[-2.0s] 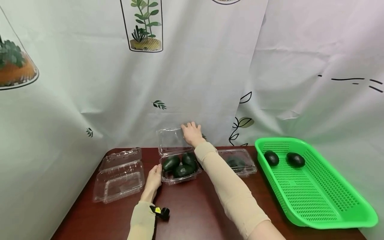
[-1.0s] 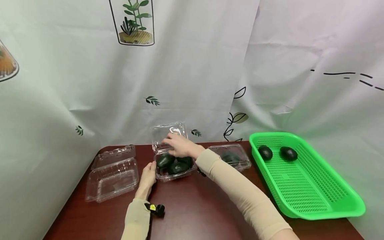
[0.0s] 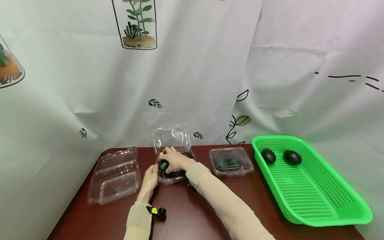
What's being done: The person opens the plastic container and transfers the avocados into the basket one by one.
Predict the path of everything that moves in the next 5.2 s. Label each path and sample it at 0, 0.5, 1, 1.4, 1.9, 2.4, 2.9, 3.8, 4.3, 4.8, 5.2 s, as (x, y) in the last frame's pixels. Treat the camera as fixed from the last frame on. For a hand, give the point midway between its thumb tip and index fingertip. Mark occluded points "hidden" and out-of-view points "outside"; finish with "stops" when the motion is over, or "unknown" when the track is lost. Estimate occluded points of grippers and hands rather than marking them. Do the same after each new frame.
dark green avocado: (164, 165) (164, 161) (163, 154) (167, 150) (192, 141) (232, 128) (265, 138) (283, 162) (282, 162) (281, 165) (281, 165)
right hand: (158, 168) (155, 162) (157, 149) (162, 144) (183, 138) (224, 125) (260, 136) (278, 159) (276, 160) (270, 154) (254, 142)

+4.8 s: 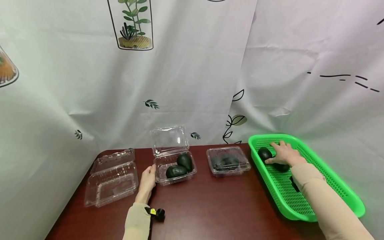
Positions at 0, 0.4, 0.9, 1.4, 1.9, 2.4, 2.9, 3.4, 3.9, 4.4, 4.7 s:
dark green avocado: (176, 172) (176, 172) (176, 172) (176, 172) (173, 171) (168, 170) (165, 167) (176, 155) (204, 140) (240, 122) (270, 126)
right hand: (267, 153) (251, 142) (206, 146) (179, 161) (165, 172) (159, 172) (158, 167) (169, 156) (198, 140) (237, 122) (266, 125)

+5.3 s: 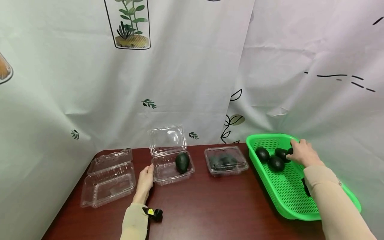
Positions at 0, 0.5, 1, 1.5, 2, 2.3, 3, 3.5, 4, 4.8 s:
dark green avocado: (294, 153) (295, 159) (296, 165) (296, 167) (301, 172) stops
dark green avocado: (182, 162) (182, 162) (182, 162) (182, 162) (182, 162) (182, 162) (182, 162) (182, 162) (180, 163) (170, 165)
right hand: (289, 150) (290, 158) (294, 163) (295, 165) (290, 162) (284, 151) (229, 134) (191, 148) (173, 155) (161, 165)

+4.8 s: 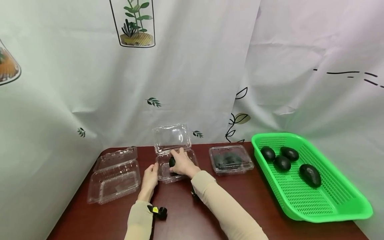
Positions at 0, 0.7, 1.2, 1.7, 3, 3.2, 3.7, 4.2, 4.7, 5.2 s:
dark green avocado: (175, 164) (177, 160) (203, 147) (248, 139) (286, 167) (285, 168) (284, 169) (288, 174) (291, 173) (291, 173)
left hand: (153, 169) (153, 169) (152, 169) (152, 170) (153, 169) (152, 170) (152, 169) (153, 167) (151, 159) (188, 162)
right hand: (165, 164) (169, 161) (194, 151) (240, 141) (279, 167) (278, 168) (274, 168) (274, 164) (269, 147) (246, 159)

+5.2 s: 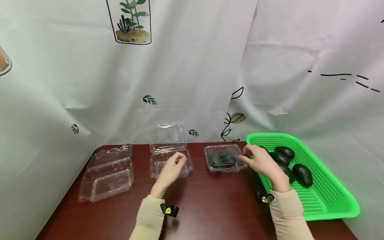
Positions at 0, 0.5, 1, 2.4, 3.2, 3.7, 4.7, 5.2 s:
clear plastic clamshell container: (225, 158) (225, 158) (226, 157) (225, 157) (224, 157) (223, 157) (222, 155) (220, 150)
left hand: (183, 160) (203, 161) (205, 159) (206, 162) (205, 162) (204, 163) stops
right hand: (240, 158) (215, 166) (208, 172) (210, 163) (236, 169) (235, 166) (233, 136) (227, 123)

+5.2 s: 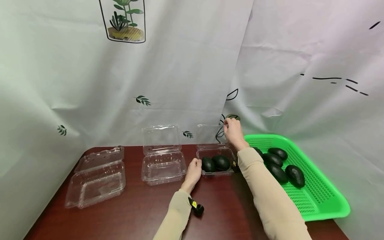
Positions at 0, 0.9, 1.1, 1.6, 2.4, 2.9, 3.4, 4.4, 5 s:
dark green avocado: (208, 164) (208, 164) (208, 164) (208, 164) (207, 164) (207, 162) (216, 153) (265, 153) (264, 163)
right hand: (222, 125) (219, 125) (217, 127) (208, 147) (202, 163) (202, 163) (210, 153) (259, 154) (259, 164)

